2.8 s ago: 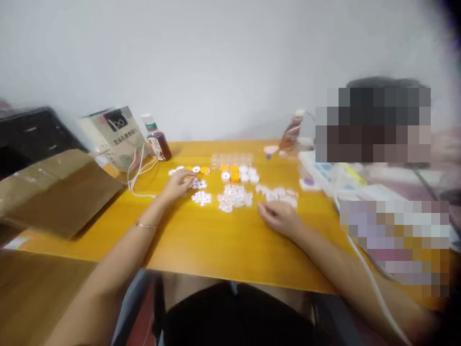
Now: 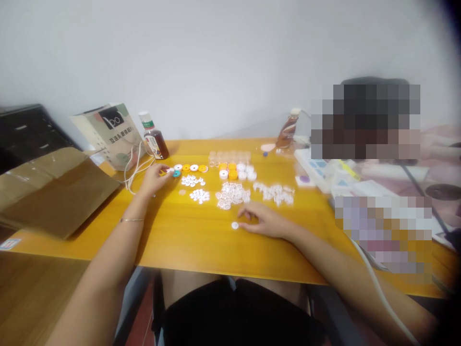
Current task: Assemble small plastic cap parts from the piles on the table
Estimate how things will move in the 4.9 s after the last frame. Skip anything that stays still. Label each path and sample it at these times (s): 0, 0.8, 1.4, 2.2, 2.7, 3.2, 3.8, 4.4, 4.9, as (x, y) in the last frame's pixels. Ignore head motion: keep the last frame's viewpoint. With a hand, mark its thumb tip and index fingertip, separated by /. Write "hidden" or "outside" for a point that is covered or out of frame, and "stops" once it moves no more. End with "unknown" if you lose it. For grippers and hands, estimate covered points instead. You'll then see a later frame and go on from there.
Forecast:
teal plastic disc: (176, 174) (205, 184) (235, 221) stops
left hand: (173, 172)/(170, 170) (206, 191)/(205, 181) (235, 230)/(238, 219) (215, 198)/(216, 193) (184, 186)/(182, 185) (179, 190)/(180, 190) (183, 189)/(182, 191) (242, 205)/(240, 208) (238, 206)/(234, 210)
right hand: (242, 224)/(241, 219) (243, 222)/(241, 219) (246, 219)/(240, 216) (241, 232)/(239, 218) (244, 231)/(239, 218) (243, 230)/(238, 216) (243, 227)/(238, 214) (238, 210)/(240, 212) (240, 210)/(241, 210)

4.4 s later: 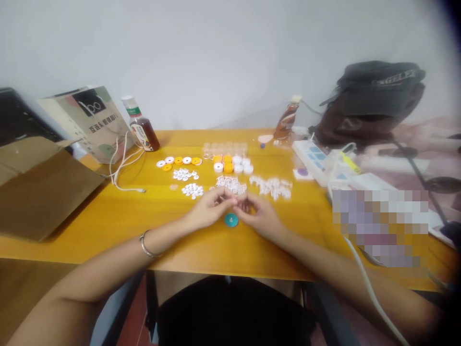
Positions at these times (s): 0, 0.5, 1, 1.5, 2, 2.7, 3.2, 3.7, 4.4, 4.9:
tiny clear plastic part: (234, 198) (234, 202) (235, 203) (236, 207) (235, 211) hidden hidden hidden hidden hidden
left hand: (238, 202)/(235, 204) (234, 202)/(229, 206) (232, 207)/(235, 199) (229, 213)/(236, 208) (229, 216)/(231, 212) (232, 221)/(233, 219) (231, 220)/(234, 218) (222, 227)/(233, 221) stops
right hand: (234, 207)/(235, 208) (235, 206)/(236, 206) (235, 207)/(237, 209) (235, 212)/(237, 213) (235, 213)/(237, 214) (236, 225)/(233, 216) (235, 225)/(234, 215) (235, 225)/(231, 217) (235, 224)/(231, 219) (235, 224)/(231, 223)

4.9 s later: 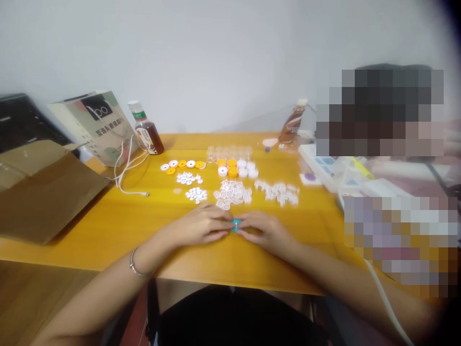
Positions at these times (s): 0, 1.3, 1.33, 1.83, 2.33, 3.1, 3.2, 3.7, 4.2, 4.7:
small white plastic gear: hidden hidden hidden hidden hidden (192, 197) (194, 197) (228, 221) (234, 220) (234, 223)
left hand: (226, 235)/(238, 228) (220, 219)/(228, 215) (216, 212)/(223, 209) (192, 191)/(199, 191) (187, 197)/(191, 196) (189, 198)/(189, 200) (191, 197)/(191, 199) (226, 219)/(228, 222) (233, 216)/(231, 220) (232, 219)/(231, 223)
right hand: (240, 231)/(237, 230) (240, 232)/(239, 233) (240, 232)/(239, 233) (240, 231)/(236, 223) (239, 230)/(235, 222) (238, 231)/(235, 222) (238, 231)/(235, 222) (239, 232)/(234, 222) (239, 233)/(235, 219) (237, 232)/(236, 218)

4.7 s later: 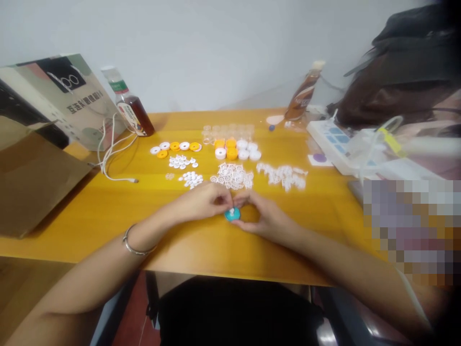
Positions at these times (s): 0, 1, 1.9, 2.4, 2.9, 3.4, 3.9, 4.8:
small white plastic gear: hidden hidden hidden hidden (181, 174) hidden hidden (231, 216)
left hand: (231, 206)/(229, 210) (180, 178)/(183, 179) (186, 177)/(191, 179) (178, 180)/(181, 179) (176, 180)/(180, 181) (226, 205)/(229, 206) (230, 219)/(233, 216) (227, 215)/(232, 216)

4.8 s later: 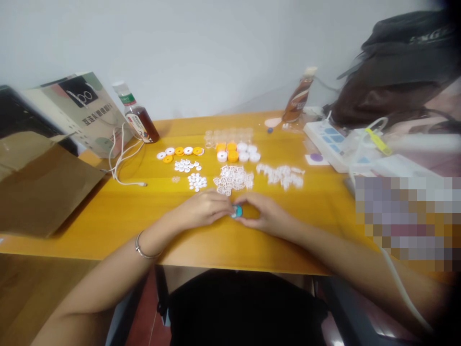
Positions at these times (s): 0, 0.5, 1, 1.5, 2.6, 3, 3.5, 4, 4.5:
teal plastic disc: (236, 211) (235, 211) (236, 212) (236, 210) (236, 200) (237, 199) stops
small white plastic gear: hidden (234, 208) (235, 209) hidden (236, 197) (237, 195) stops
small white plastic gear: (233, 214) (233, 214) (233, 215) hidden (233, 204) (233, 202) (236, 200) stops
left hand: (230, 213)/(235, 214) (227, 215)/(232, 216) (230, 212)/(232, 214) (236, 212)/(236, 212) (228, 199)/(232, 200) (228, 198)/(233, 199) (235, 202)/(235, 202) (236, 204)/(233, 202) (234, 199)/(234, 200)
right hand: (239, 217)/(235, 208) (239, 217)/(235, 208) (237, 219)/(236, 210) (238, 217)/(236, 210) (238, 209)/(237, 195) (238, 208)/(238, 193) (239, 208)/(240, 198) stops

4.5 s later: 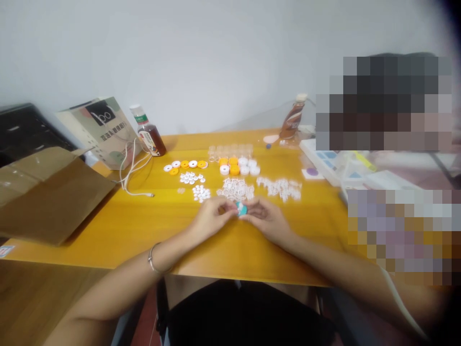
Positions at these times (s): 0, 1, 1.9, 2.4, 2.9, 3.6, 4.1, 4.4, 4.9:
white disc with center hole: (225, 169) (224, 166) (228, 188) (232, 191) (198, 169) (185, 163) (177, 164) (175, 168) (174, 169)
left hand: (236, 210)/(236, 211) (223, 171)/(224, 175) (223, 191)/(221, 190) (228, 197)/(228, 189) (201, 171)/(199, 167) (185, 163)/(182, 162) (177, 166)/(175, 165) (177, 168)/(175, 166) (212, 174)/(218, 168)

